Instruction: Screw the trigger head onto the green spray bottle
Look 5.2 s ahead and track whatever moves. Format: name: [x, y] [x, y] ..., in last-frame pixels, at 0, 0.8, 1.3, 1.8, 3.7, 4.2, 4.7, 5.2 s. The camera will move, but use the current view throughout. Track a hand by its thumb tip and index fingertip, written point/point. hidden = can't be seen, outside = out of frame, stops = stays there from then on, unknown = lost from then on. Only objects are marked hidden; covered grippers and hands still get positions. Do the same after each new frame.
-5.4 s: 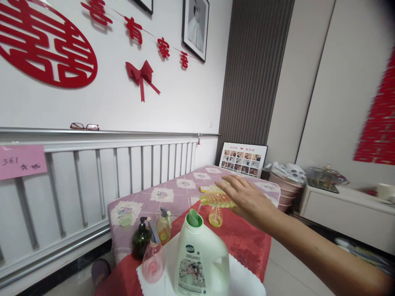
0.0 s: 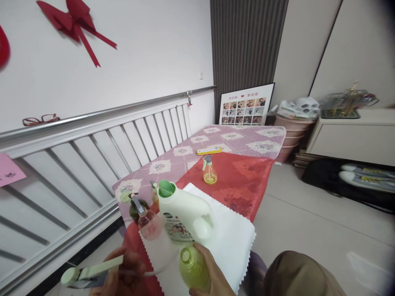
yellow-green spray bottle: [194, 269] [196, 275] [197, 276] [197, 277] [196, 276] [196, 275] [197, 278] [191, 280]
grey and pale green trigger head: hidden [183, 250] [191, 262] [192, 260] hidden hidden [179, 263] [185, 250]

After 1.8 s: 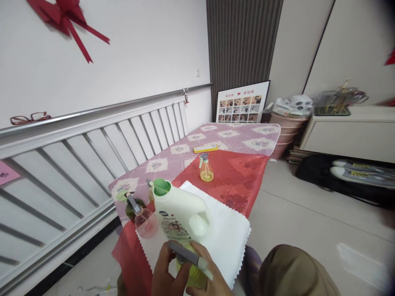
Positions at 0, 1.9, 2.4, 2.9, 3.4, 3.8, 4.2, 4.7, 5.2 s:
yellow-green spray bottle: [194, 273] [192, 271] [192, 270] [192, 274] [187, 276] [187, 273] [187, 265] [190, 277] [188, 271]
grey and pale green trigger head: [188, 257] hidden hidden [175, 260] [182, 247] [186, 248] [186, 253] [183, 248] [189, 255]
right hand: [193, 292]/[189, 243] outside/[188, 244] outside/[187, 242] [185, 265]/[177, 239] [179, 262]/[176, 246] [183, 260]/[185, 245] [181, 260]/[177, 251] [186, 266]/[181, 241] [179, 264]/[180, 252]

